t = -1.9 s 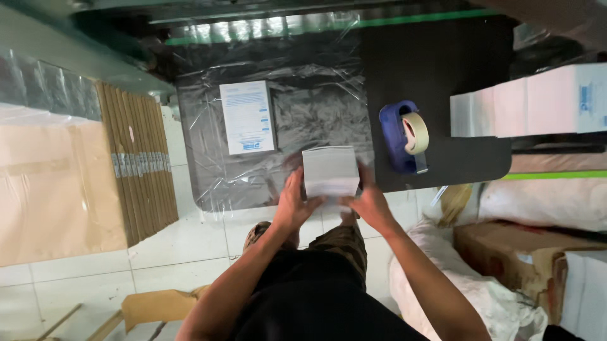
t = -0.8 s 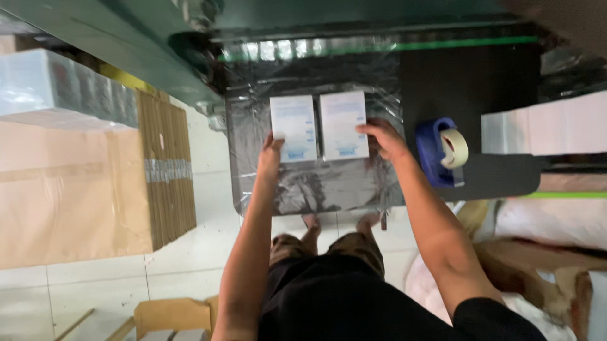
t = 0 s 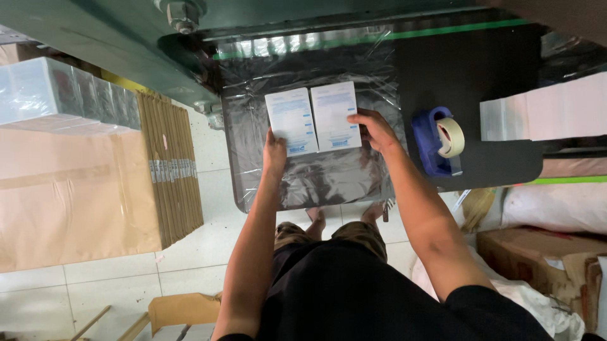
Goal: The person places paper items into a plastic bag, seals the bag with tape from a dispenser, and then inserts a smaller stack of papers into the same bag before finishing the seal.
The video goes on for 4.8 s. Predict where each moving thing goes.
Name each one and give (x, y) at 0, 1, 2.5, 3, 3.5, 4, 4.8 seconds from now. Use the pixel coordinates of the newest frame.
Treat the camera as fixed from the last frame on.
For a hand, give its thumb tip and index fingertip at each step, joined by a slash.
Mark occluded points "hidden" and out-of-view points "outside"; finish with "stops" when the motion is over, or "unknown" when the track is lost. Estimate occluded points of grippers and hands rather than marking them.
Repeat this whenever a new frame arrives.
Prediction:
left hand: (283, 141)/(274, 126) (286, 136)/(285, 126) (260, 134)/(279, 133) (281, 226)/(276, 200) (269, 210)/(264, 214) (279, 227)/(275, 219) (255, 194)/(255, 195)
right hand: (342, 118)/(345, 112) (325, 114)/(342, 116) (365, 117)/(362, 122) (365, 217)/(363, 191) (374, 203)/(371, 191) (381, 201)/(377, 197) (346, 188)/(346, 183)

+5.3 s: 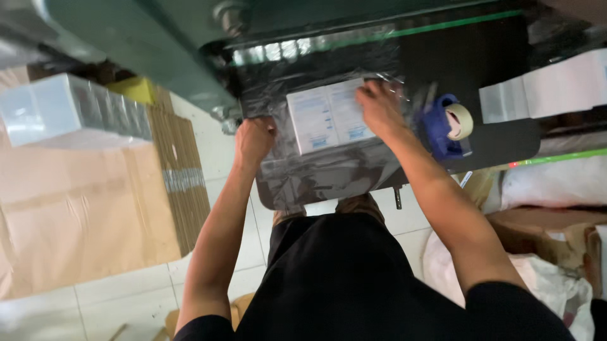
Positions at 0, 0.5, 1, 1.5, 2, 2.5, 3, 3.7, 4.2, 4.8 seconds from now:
white paper stack with blue print: (352, 111) (352, 111) (352, 111) (352, 111) (352, 111) (352, 111) (357, 130) stops
white paper stack with blue print: (312, 120) (312, 120) (312, 120) (312, 120) (312, 120) (312, 120) (320, 141) (312, 139) stops
clear plastic wrapping sheet: (327, 123) (328, 117) (331, 126) (328, 127) (330, 117) (333, 113) (332, 119) (329, 122) (323, 122) (333, 134)
left hand: (274, 130)/(272, 129) (324, 112)/(313, 97) (323, 103)/(317, 101) (320, 107)/(315, 100) (330, 105)/(316, 86) (335, 107)/(320, 84) (335, 125)/(319, 105) (354, 143)/(343, 128) (356, 148)/(341, 127) (356, 151)/(342, 129)
right hand: (363, 102)/(361, 98) (342, 88)/(344, 85) (343, 86)/(345, 84) (342, 82)/(344, 84) (339, 85)/(331, 84) (344, 85)/(335, 87) (341, 98)/(336, 101) (340, 98)/(328, 104) (340, 68)/(335, 62) (357, 131)/(359, 128)

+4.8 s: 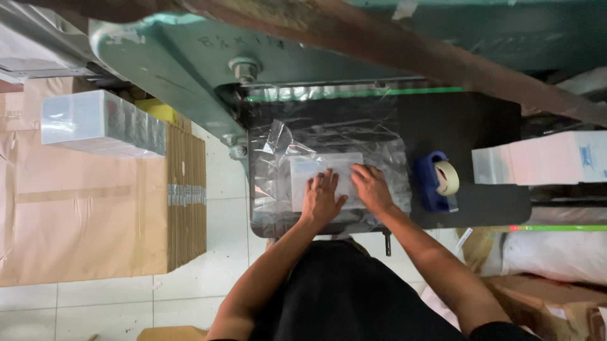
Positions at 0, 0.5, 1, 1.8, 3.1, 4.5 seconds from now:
left hand: (346, 197)/(336, 175) (282, 145)/(272, 130) (277, 192)/(275, 179) (347, 213)/(344, 188) (333, 182)/(339, 171) (335, 195)/(338, 186)
right hand: (351, 178)/(353, 176) (353, 182)/(353, 182) (355, 180)/(353, 180) (460, 187)/(462, 190) (328, 200)/(330, 178) (351, 188)/(350, 175)

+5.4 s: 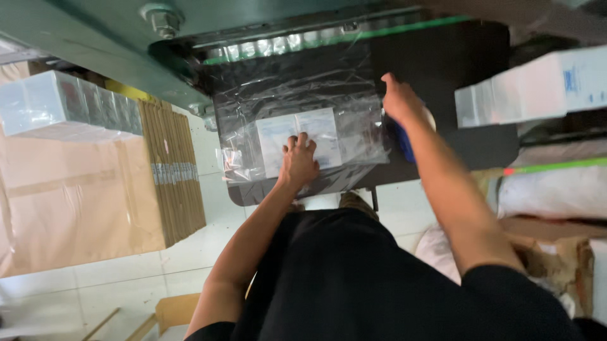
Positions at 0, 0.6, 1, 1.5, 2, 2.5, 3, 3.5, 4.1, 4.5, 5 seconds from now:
left hand: (315, 163)/(311, 143) (318, 165)/(315, 144) (308, 154)/(312, 142) (309, 160)/(313, 146) (311, 158)/(315, 145) (310, 159)/(313, 148) (312, 158)/(314, 147) (310, 154)/(315, 135) (302, 151)/(303, 142) (283, 165)/(284, 153) (273, 163)/(275, 158)
right hand: (387, 103)/(383, 82) (357, 153)/(362, 134) (323, 157)/(320, 147) (398, 145)/(400, 134) (435, 145)/(437, 144) (427, 172)/(428, 171) (325, 146)/(337, 124) (357, 175)/(381, 148) (435, 142)/(437, 142) (449, 165)/(451, 168) (423, 182)/(421, 183)

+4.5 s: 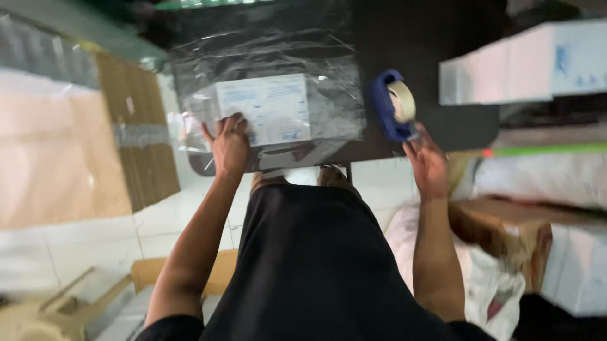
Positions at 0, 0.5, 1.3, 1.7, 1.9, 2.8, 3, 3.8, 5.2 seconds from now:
white paper stack with blue print: (287, 108) (287, 108) (287, 108) (287, 108) (294, 109) (241, 84) (243, 86) (224, 83) (224, 83)
white paper stack with blue print: (241, 108) (241, 108) (241, 108) (252, 120) (253, 120) (251, 134) (252, 134) (235, 131) (235, 131)
clear plastic wrapping sheet: (271, 108) (270, 111) (281, 109) (292, 111) (289, 113) (264, 107) (267, 108) (264, 102) (266, 101)
left hand: (244, 136)/(246, 123) (231, 133)/(234, 127) (225, 126)/(231, 119) (257, 94)/(256, 82) (277, 81)/(269, 79) (224, 110)/(224, 109) (226, 119)/(222, 111) (242, 101)/(216, 86) (212, 80)/(213, 82)
right hand: (420, 146)/(422, 150) (395, 161)/(393, 163) (240, 126)/(267, 100) (269, 162)/(285, 156) (267, 133)/(271, 139) (276, 129)/(289, 120) (291, 132)/(297, 132) (255, 120)/(257, 113) (252, 97)/(246, 83)

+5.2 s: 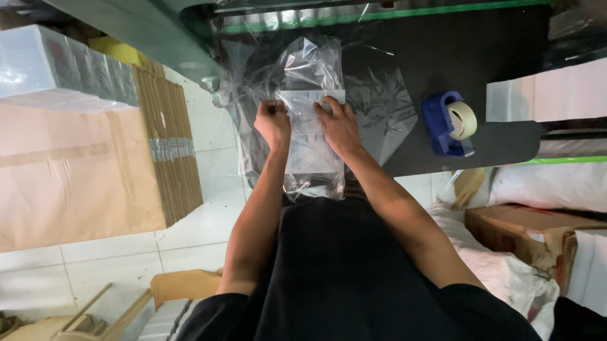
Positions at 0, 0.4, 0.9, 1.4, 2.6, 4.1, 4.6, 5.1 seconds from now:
left hand: (278, 102)/(280, 104) (263, 101)/(241, 105) (275, 137)/(270, 140) (247, 136)/(235, 127) (242, 178)/(236, 181) (302, 225)/(293, 199) (270, 207)/(268, 207) (253, 171)/(253, 176)
right hand: (318, 118)/(313, 105) (324, 121)/(320, 102) (333, 139)/(335, 136) (356, 145)/(367, 125) (394, 147)/(409, 140) (383, 160)/(373, 131) (382, 139)/(397, 88) (362, 126)/(370, 89)

